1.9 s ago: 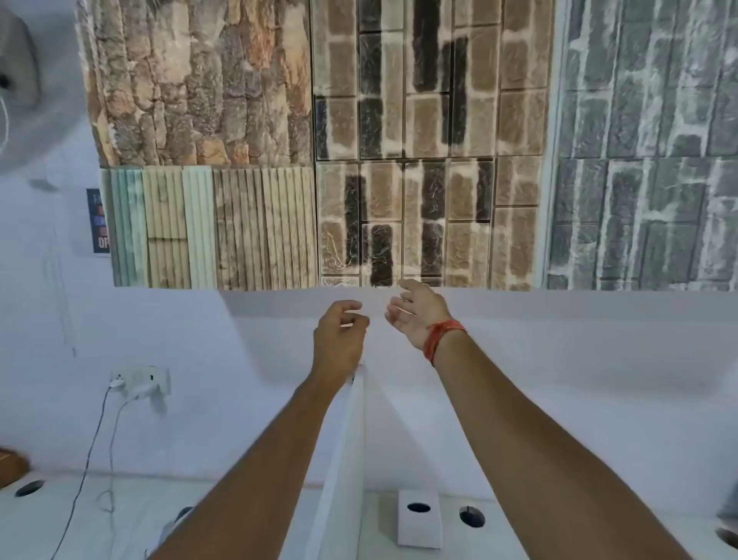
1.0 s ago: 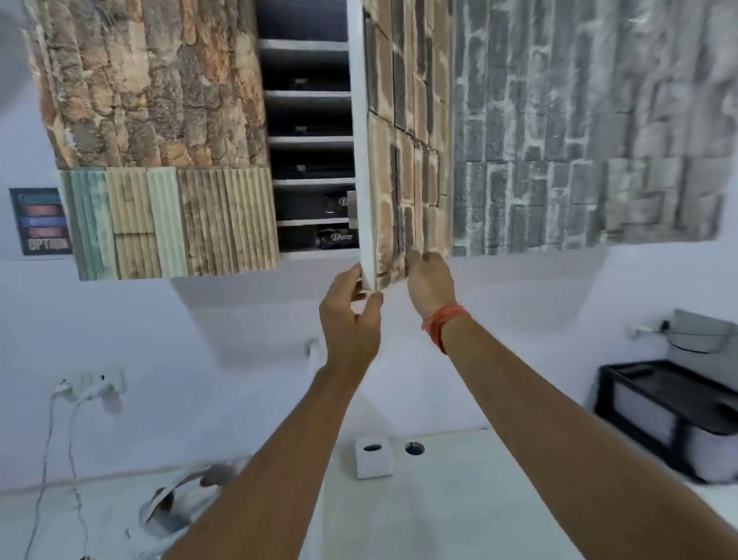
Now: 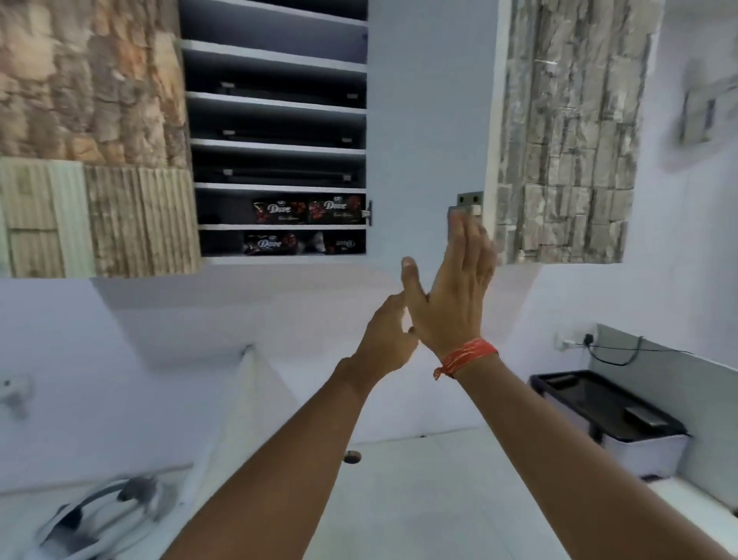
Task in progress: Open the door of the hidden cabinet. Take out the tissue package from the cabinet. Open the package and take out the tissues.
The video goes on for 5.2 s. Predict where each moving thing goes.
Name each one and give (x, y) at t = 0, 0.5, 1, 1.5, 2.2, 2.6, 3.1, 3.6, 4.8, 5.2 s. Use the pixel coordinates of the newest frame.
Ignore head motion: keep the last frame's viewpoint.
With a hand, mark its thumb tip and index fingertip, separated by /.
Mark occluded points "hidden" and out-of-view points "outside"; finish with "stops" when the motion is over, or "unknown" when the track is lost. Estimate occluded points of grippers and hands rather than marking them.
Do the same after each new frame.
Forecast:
brown brick-patterned cabinet door: (432, 136) (442, 188) (442, 188) (442, 188) hidden hidden hidden hidden hidden hidden
black and clear Dove tissue wrapper: (280, 244) (280, 244) (272, 243) (279, 257) (301, 413) (298, 460) (301, 483) (300, 487) (298, 491) (290, 489)
stack of white tissues: hidden hidden hidden (282, 244) (308, 397) (304, 448) (309, 475) (309, 481) (329, 471) (324, 451)
left hand: (429, 311)/(431, 295) (250, 270)/(238, 255) (235, 260)/(220, 235) (247, 306)/(252, 300) (302, 418)/(311, 419) (291, 478)/(294, 468) (289, 513)/(294, 504) (290, 520)/(294, 508) (289, 516)/(288, 515) (283, 515)/(257, 505)
right hand: (410, 255)/(449, 216) (296, 261)/(304, 254) (256, 250)/(279, 238) (294, 277)/(292, 264) (305, 444)/(310, 427) (322, 433)/(322, 428) (315, 468)/(316, 469) (310, 480)/(314, 475) (326, 470)/(328, 470) (323, 448)/(324, 449)

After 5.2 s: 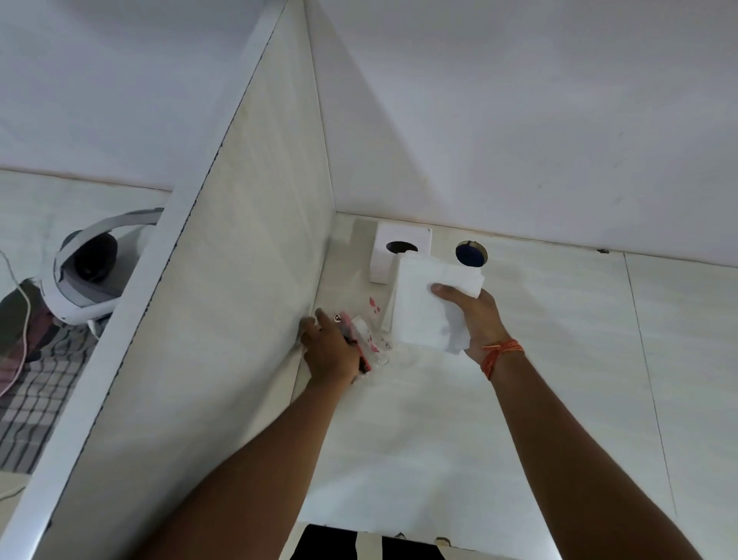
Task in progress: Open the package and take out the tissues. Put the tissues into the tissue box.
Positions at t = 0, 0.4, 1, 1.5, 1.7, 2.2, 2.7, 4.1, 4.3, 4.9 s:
black and clear Dove tissue wrapper: (361, 341) (381, 343) (381, 348) (344, 346) stops
stack of white tissues: (432, 304) (447, 283) (438, 320) (400, 339) (393, 348) (388, 358) (388, 358) (388, 358) (388, 357) (348, 314)
white tissue box with oval slot: (399, 246) (399, 246) (399, 246) (399, 246) (399, 246) (399, 246) (404, 278) (449, 286) (442, 296) (458, 315)
gray square tissue box base: hidden hidden hidden hidden hidden hidden (379, 276) (365, 284) stops
left hand: (351, 340)/(317, 312) (367, 369)/(346, 310) (387, 366)/(386, 345) (383, 302)/(391, 314) (383, 340)/(375, 325) (380, 286)/(350, 274) (393, 274)/(377, 260) (383, 325)/(343, 320) (395, 356)/(352, 346) (353, 320)/(351, 307)
right hand: (433, 291)/(433, 280) (453, 270)/(454, 257) (439, 303)/(443, 300) (413, 301)/(419, 310) (411, 328)/(425, 315) (405, 282)/(403, 250) (414, 275)/(406, 277) (487, 291)/(462, 295) (478, 303)/(458, 305) (494, 324)/(470, 320)

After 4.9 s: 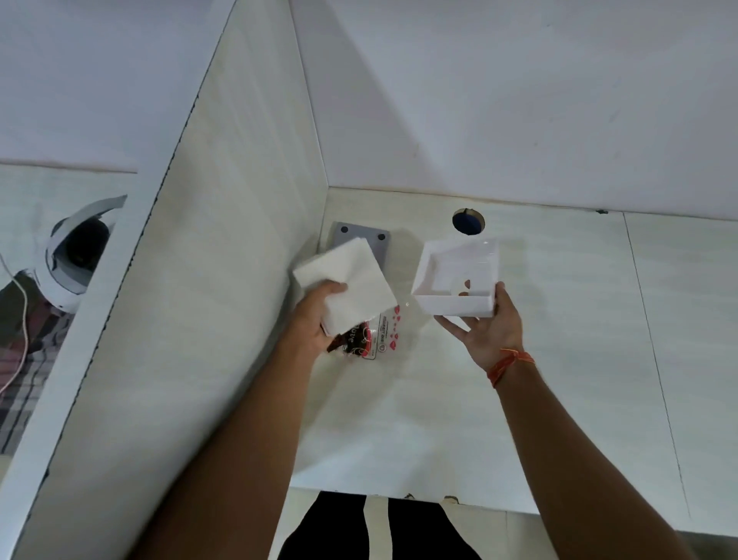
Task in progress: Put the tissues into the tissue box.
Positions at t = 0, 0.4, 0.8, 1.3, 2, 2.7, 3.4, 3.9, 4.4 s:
stack of white tissues: (346, 285) (368, 282) (394, 306) (402, 327) (402, 335) (401, 334) (398, 338) hidden hidden
white tissue box with oval slot: (457, 278) (396, 333) (409, 355) (406, 339) stops
gray square tissue box base: (362, 240) (362, 240) (362, 240) (362, 240) (362, 240) (362, 240) (369, 243) (415, 324) (413, 342)
left hand: (351, 289)/(348, 277) (368, 287)/(370, 275) (397, 312)/(397, 297) (379, 313)/(377, 305) (382, 335)/(370, 309) (390, 356)/(383, 311) (335, 255)/(339, 254) (376, 326)/(381, 322) (370, 344)/(376, 341)
right hand: (493, 285)/(469, 284) (431, 334)/(417, 335) (447, 266)/(422, 284) (426, 315)/(437, 319) (416, 324)/(436, 322) (426, 351)/(421, 333) (386, 261)/(391, 259) (435, 347)/(443, 324) (435, 341)/(442, 334)

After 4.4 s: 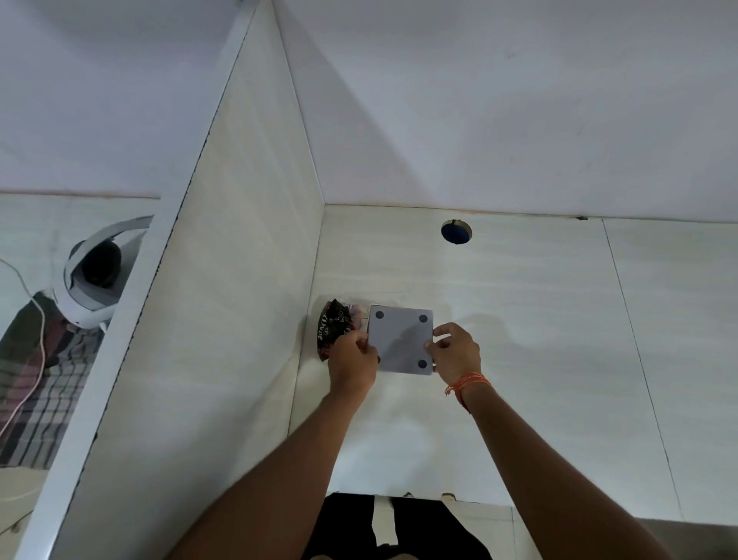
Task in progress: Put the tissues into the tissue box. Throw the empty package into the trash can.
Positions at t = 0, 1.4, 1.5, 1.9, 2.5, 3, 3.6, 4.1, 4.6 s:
black and clear Dove tissue wrapper: (340, 323) (340, 323) (340, 323) (340, 323) (340, 323) (340, 323) (392, 322) (425, 372) outside
white tissue box with oval slot: (400, 344) (409, 307) (403, 294) (403, 294) (396, 257) (396, 235) stops
left hand: (366, 348)/(372, 345) (387, 291)/(378, 298) (384, 287)/(378, 291) (383, 288)/(384, 268) (376, 236)/(378, 247) (372, 230)/(357, 228) (355, 335)/(359, 329) (382, 358)/(373, 355) (402, 451)/(413, 471)
right hand: (426, 343)/(433, 337) (439, 289)/(424, 311) (440, 296)/(429, 303) (428, 279)/(424, 300) (421, 244)/(420, 261) (420, 228)/(425, 236) (430, 322)/(428, 334) (455, 360)/(454, 348) (498, 496)/(493, 504)

